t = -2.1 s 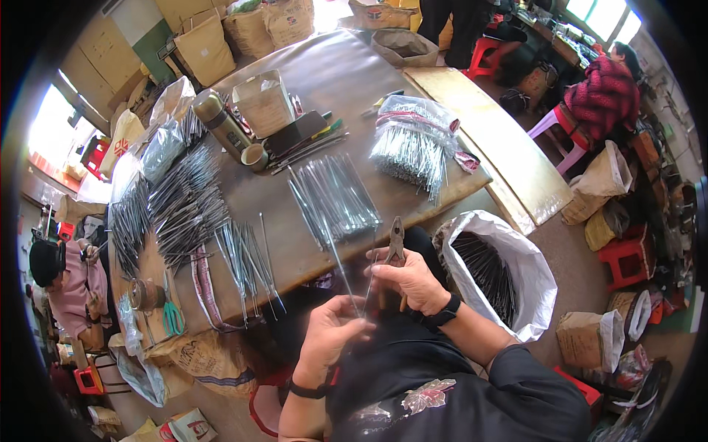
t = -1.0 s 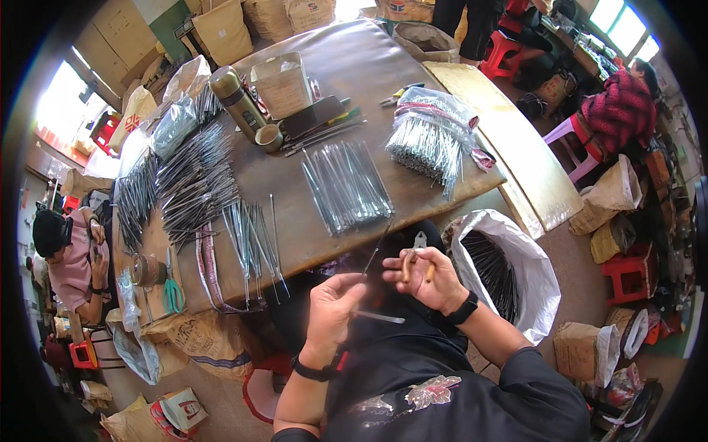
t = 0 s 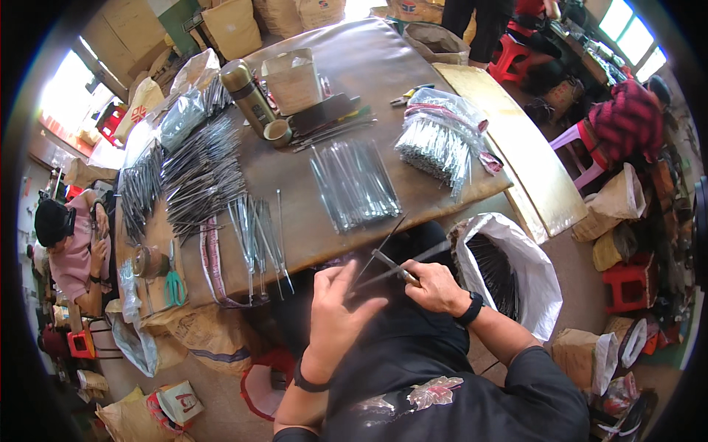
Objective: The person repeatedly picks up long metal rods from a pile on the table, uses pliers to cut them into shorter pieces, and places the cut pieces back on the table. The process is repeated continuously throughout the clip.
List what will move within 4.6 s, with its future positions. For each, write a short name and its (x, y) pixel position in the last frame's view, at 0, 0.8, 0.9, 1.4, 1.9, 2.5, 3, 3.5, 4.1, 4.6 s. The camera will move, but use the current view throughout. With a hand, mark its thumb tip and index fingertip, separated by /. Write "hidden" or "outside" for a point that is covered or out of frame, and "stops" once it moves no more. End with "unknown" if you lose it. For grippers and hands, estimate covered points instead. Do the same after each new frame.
pliers with brown handles: (395, 267) (418, 242) (415, 243) (478, 211) (481, 173) (482, 185) (479, 204) (457, 234) (416, 249) (411, 251)
long metal rod: hidden hidden hidden (312, 204) (313, 227) (314, 231) (322, 230) (360, 245) (323, 243) (355, 253)
short thin metal rod: hidden hidden hidden hidden hidden (478, 170) (473, 172) (426, 256) (396, 258) (385, 269)
left hand: (370, 292)/(355, 265) (318, 232)/(306, 225) (332, 223)/(317, 219) (314, 231)/(314, 228) (319, 259)/(320, 251) (327, 274)/(324, 264) (334, 278)/(331, 264) (375, 292)/(369, 280) (369, 292)/(362, 283) (378, 310)/(379, 289)
right hand: (408, 284)/(402, 273) (420, 271)/(405, 258) (418, 273)/(402, 261) (468, 236)/(465, 227) (465, 176)/(470, 178) (477, 162)/(474, 163) (477, 181)/(476, 185) (433, 247)/(437, 238) (391, 263)/(393, 250) (388, 264)/(383, 256)

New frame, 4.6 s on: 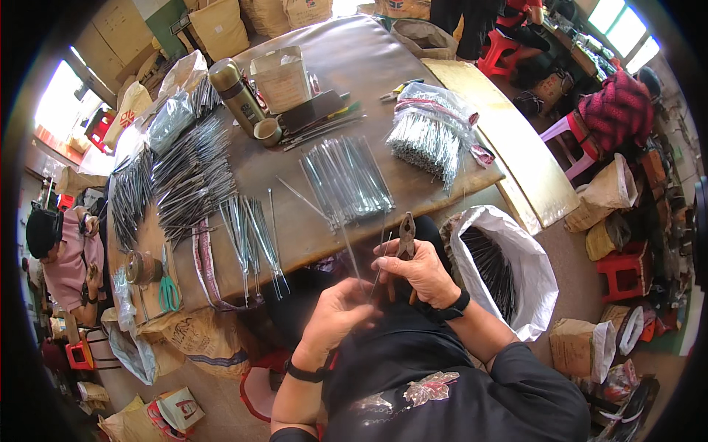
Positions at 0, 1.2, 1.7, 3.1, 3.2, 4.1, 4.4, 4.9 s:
pliers with brown handles: (406, 245) (388, 273) (386, 270) (469, 186) (468, 184) (419, 230) (398, 248) (385, 262)
long metal rod: (350, 250) (396, 296) (380, 282) hidden hidden hidden hidden hidden
short thin metal rod: (381, 265) (374, 247) (368, 246) hidden hidden hidden hidden hidden
long metal rod: (305, 200) (305, 200) (305, 200) (297, 202) (297, 200) (305, 227) (303, 240) (293, 245)
left hand: (375, 307)/(375, 285) (357, 281)/(357, 270) (357, 281)/(352, 265) (317, 218)/(302, 214) (317, 219)/(303, 214) (326, 276)/(323, 265) (347, 292)/(340, 284) (350, 294)/(343, 285)
right hand: (383, 259)/(378, 252) (398, 298)/(384, 272) (405, 283)/(395, 270) (457, 200)/(468, 197) (456, 197)/(464, 195) (401, 250)/(402, 237) (369, 264)/(371, 258) (358, 283)/(361, 273)

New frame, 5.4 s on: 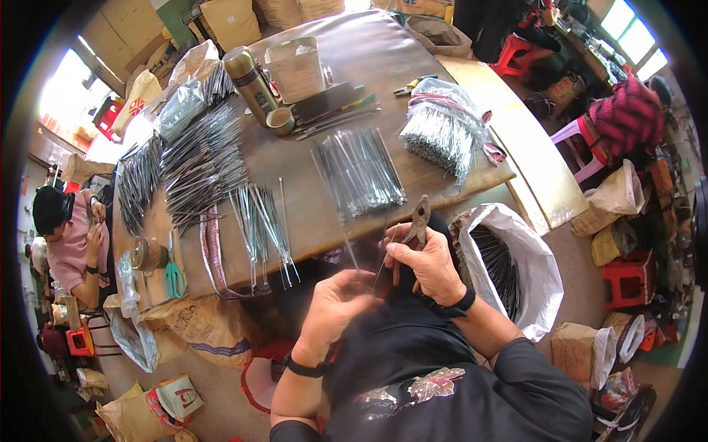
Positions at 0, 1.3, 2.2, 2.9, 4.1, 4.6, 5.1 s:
pliers with brown handles: (417, 231) (397, 267) (392, 251) (423, 238) (481, 149) (488, 176) (452, 210)
long metal rod: (347, 242) (400, 293) hidden hidden hidden hidden hidden
short thin metal rod: (384, 260) (380, 243) hidden hidden hidden hidden hidden
long metal rod: hidden hidden hidden hidden (312, 201) (322, 213) (354, 228)
short thin metal rod: hidden hidden hidden hidden hidden (483, 164) (427, 228)
left hand: (373, 296)/(372, 276) (360, 276)/(363, 263) (306, 257)/(301, 248) (339, 202)/(324, 200) (319, 249)/(316, 238) (334, 265)/(330, 252) (369, 276)/(364, 263)
right hand: (392, 243)/(390, 232) (408, 301)/(386, 269) (405, 274)/(390, 252) (427, 269)/(414, 257) (480, 164)/(485, 156) (484, 155)/(481, 156) (432, 223)/(436, 215)

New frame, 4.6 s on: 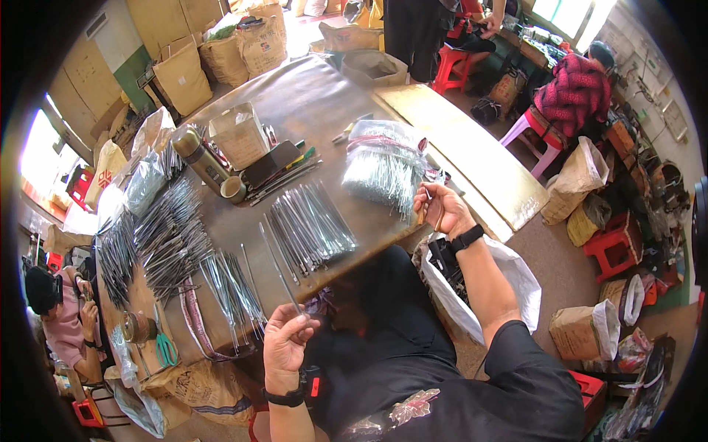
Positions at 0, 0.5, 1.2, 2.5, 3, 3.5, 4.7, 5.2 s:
pliers with brown handles: (434, 202) (397, 247) (375, 280) (361, 277) (370, 294) (364, 303) (377, 277) (442, 213)
long metal rod: (281, 273) (312, 281) (278, 289) (312, 335) (371, 319) (376, 317) hidden hidden
short thin metal rod: (426, 192) (377, 269) (363, 286) (349, 288) (343, 285) (348, 279) hidden hidden
long metal rod: (282, 250) (282, 250) (282, 250) (282, 250) (282, 250) (282, 250) (282, 250) (273, 261)
left hand: (302, 318)/(296, 307) (335, 322)/(328, 311) (335, 325)/(325, 318) (339, 315)/(337, 316) (334, 315)/(334, 306) (335, 313)/(335, 305) (293, 283)/(278, 277) (283, 283)/(281, 279)
right hand: (426, 183)/(423, 185) (381, 263)/(384, 255) (349, 298)/(352, 296) (347, 296)/(345, 289) (383, 331)/(363, 313) (384, 314)/(373, 301) (386, 305)/(369, 295) (442, 224)/(433, 215)

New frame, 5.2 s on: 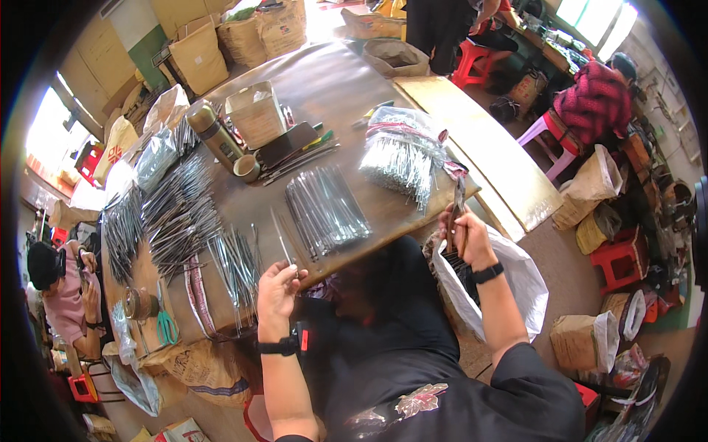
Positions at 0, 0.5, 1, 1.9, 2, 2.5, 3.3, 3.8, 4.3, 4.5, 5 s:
pliers with brown handles: (458, 207) (454, 183) (444, 163) (409, 245) (398, 256) (399, 262) (393, 261) (386, 264) (389, 279) (379, 294) (373, 299)
long metal rod: (283, 243) (286, 245) (297, 248) (320, 262) (304, 256) (288, 273) (328, 270) (342, 301) (356, 332) (374, 337) (380, 331)
short thin metal rod: hidden hidden hidden (388, 264) (391, 256) (382, 269) (370, 282) (367, 280) (353, 277) (352, 279) (357, 275)
left hand: (292, 266)/(290, 261) (298, 286)/(295, 276) (308, 293)/(304, 283) (341, 305)/(336, 297) (345, 309)/(337, 300) (342, 312)/(334, 307) (366, 328)/(363, 312) (335, 298)/(351, 309) (347, 309)/(344, 298) stops
right hand: (458, 217)/(449, 208) (443, 192)/(443, 198) (443, 177)/(446, 171) (388, 262)/(390, 254) (375, 272)/(378, 266) (370, 276)/(373, 275) (372, 276)/(369, 266) (365, 284)/(364, 277) (394, 292)/(373, 291) (391, 324)/(369, 305) (394, 309)/(383, 298)

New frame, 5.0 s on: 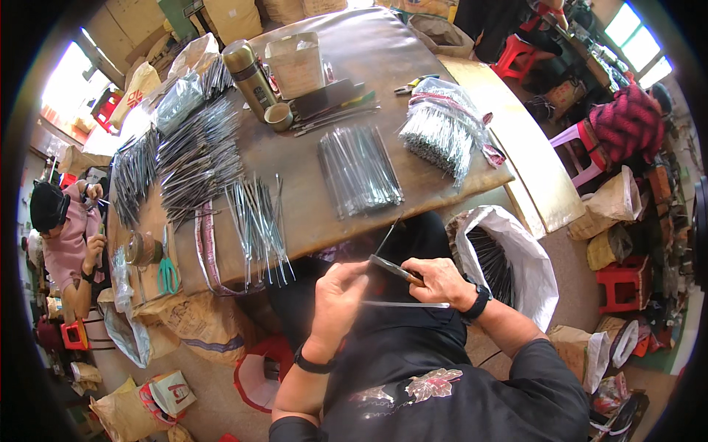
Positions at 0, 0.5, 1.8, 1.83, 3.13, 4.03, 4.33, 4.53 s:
pliers with brown handles: (395, 270) (382, 255) (441, 234) (447, 232) (486, 184) (436, 224) (434, 233) (429, 238)
long metal rod: (405, 304) (397, 279) hidden hidden hidden hidden hidden hidden
short thin metal rod: (383, 242) (363, 235) hidden hidden hidden hidden hidden hidden
long metal rod: hidden hidden hidden hidden (313, 198) (354, 229) (337, 218) (334, 220)
short thin metal rod: hidden hidden hidden hidden (483, 165) (407, 242) (420, 234) (419, 236)
left hand: (367, 277)/(369, 264) (348, 284)/(338, 262) (329, 207)/(318, 206) (326, 207)/(314, 206) (298, 234)/(307, 222) (369, 276)/(361, 260) (374, 279)/(363, 265) (374, 278)/(364, 264)
right hand: (414, 284)/(405, 270) (394, 278)/(386, 267) (438, 268)/(425, 256) (444, 263)/(434, 252) (485, 162)/(482, 165) (411, 233)/(415, 228) (404, 243)/(409, 238) (398, 248)/(403, 243)

